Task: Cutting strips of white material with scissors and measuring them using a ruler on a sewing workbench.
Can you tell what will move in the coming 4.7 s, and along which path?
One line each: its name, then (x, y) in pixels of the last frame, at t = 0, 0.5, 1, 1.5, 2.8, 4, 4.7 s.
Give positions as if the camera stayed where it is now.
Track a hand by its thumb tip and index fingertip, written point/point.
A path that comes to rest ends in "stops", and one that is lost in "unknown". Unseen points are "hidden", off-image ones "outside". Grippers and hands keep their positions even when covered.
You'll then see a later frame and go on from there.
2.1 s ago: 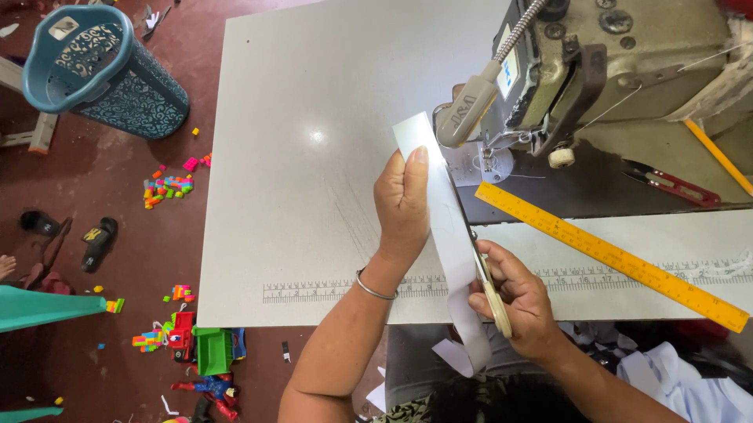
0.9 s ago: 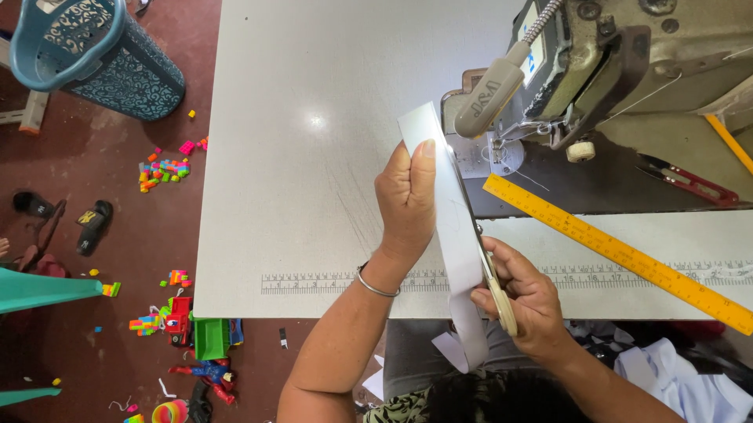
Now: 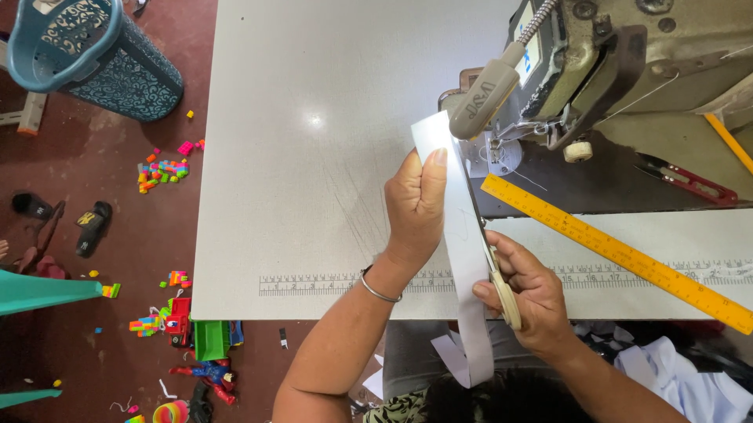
white fabric strip: (465, 249) (474, 251) (462, 256) (467, 259) (470, 259) (465, 278) (455, 274)
large cream-handled scissors: (487, 249) (494, 243) (483, 252) (486, 253) (488, 243) (709, 223) (504, 283)
left hand: (440, 155)/(428, 191) (451, 160)/(446, 194) (412, 149)/(416, 187) (430, 154)/(417, 191) (443, 158)/(432, 195) (418, 136)/(448, 149) (400, 139)/(433, 148)
right hand: (477, 291)/(481, 233) (480, 282)/(485, 225) (476, 296)/(480, 237) (481, 300)/(483, 239) (479, 287)/(482, 230) (706, 259)/(718, 224) (513, 331)/(507, 278)

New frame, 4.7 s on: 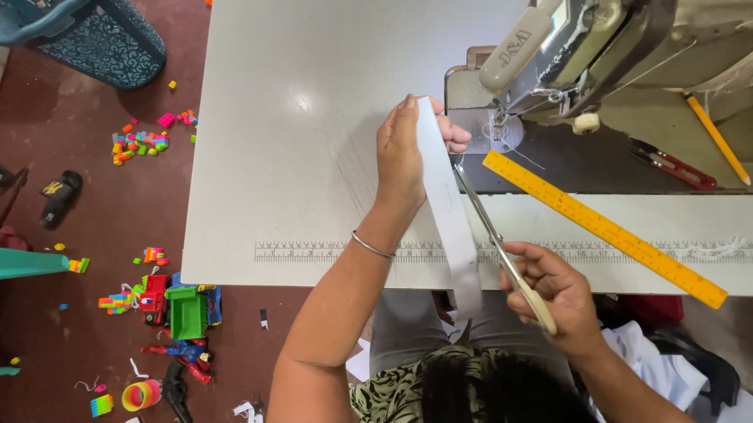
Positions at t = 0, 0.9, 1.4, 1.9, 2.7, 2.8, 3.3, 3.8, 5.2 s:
white fabric strip: (456, 239) (449, 225) (449, 221) stops
large cream-handled scissors: (501, 251) (472, 228) (472, 224) (471, 221) stops
left hand: (412, 98)/(442, 112) (396, 95)/(428, 109) (397, 92)/(432, 115) stops
right hand: (508, 298)/(504, 247) (475, 271)/(474, 223) (474, 267)/(471, 218) (472, 263)/(469, 217) (476, 265)/(471, 217) (475, 265)/(471, 217) (471, 264)/(470, 217) (473, 266)/(470, 217) (467, 267)/(467, 217)

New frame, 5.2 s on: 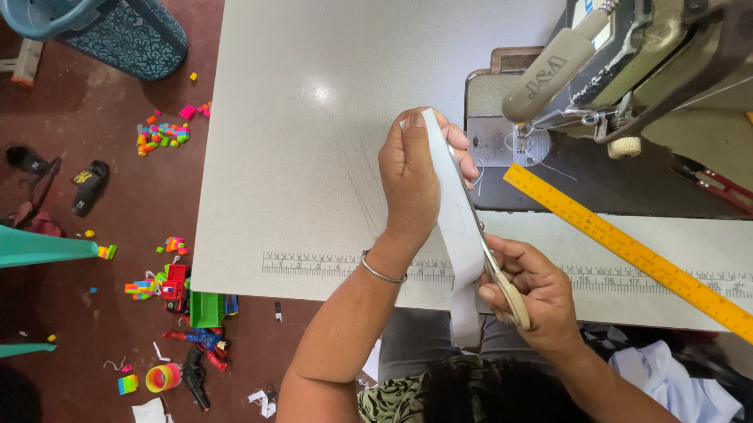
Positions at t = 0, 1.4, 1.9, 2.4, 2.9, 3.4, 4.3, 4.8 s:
white fabric strip: (464, 249) (463, 242) (454, 257) (478, 287) (497, 308) (521, 285) (488, 336) (514, 319)
large cream-handled scissors: (486, 247) (494, 249) (576, 232) (665, 213) outside stops
left hand: (415, 112)/(450, 137) (414, 114)/(447, 130) (419, 103)/(442, 106) (436, 129)/(472, 131) (447, 148)/(480, 139) (504, 214)/(496, 239) (488, 319)/(466, 322) (513, 318)/(517, 297)
right hand: (481, 293)/(483, 238) (498, 300)/(497, 244) unknown

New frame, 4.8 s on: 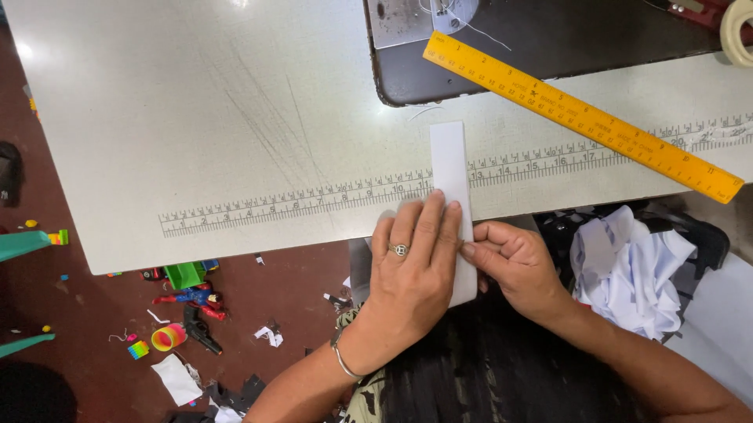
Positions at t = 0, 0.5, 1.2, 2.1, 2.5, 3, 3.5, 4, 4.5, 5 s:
white fabric strip: (460, 229) (474, 218) (475, 210) (474, 209) (475, 205) (452, 225) (394, 283) (348, 174) (356, 131) (356, 109)
left hand: (452, 232)/(455, 206) (465, 242)/(469, 202) (464, 242)/(467, 201) (465, 241)/(469, 200) (466, 240)/(471, 199) (454, 254)/(432, 202) (299, 210)/(319, 183) outside (285, 36)/(330, 29) (270, 90)/(387, 79)
right hand: (466, 244)/(462, 250) (480, 241)/(470, 240) (484, 241)/(472, 232) (478, 241)/(467, 240) (478, 239)/(468, 240) (458, 271)/(444, 253) (447, 353)/(428, 322) (449, 239)/(407, 214) (400, 171)/(370, 135) (387, 138)/(393, 130)

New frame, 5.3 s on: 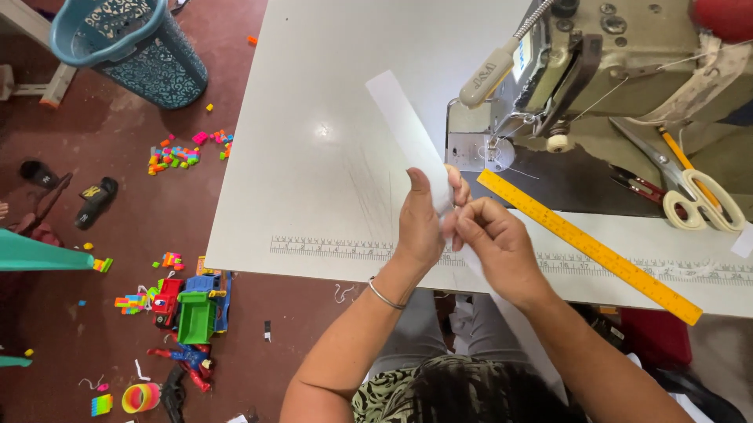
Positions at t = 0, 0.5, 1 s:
white fabric strip: (442, 200) (448, 181) (437, 199)
left hand: (396, 170)/(459, 187) (424, 161)/(464, 183) (429, 148)/(454, 164)
right hand: (458, 217)/(456, 230) (466, 229)/(446, 229) (467, 232)/(444, 233)

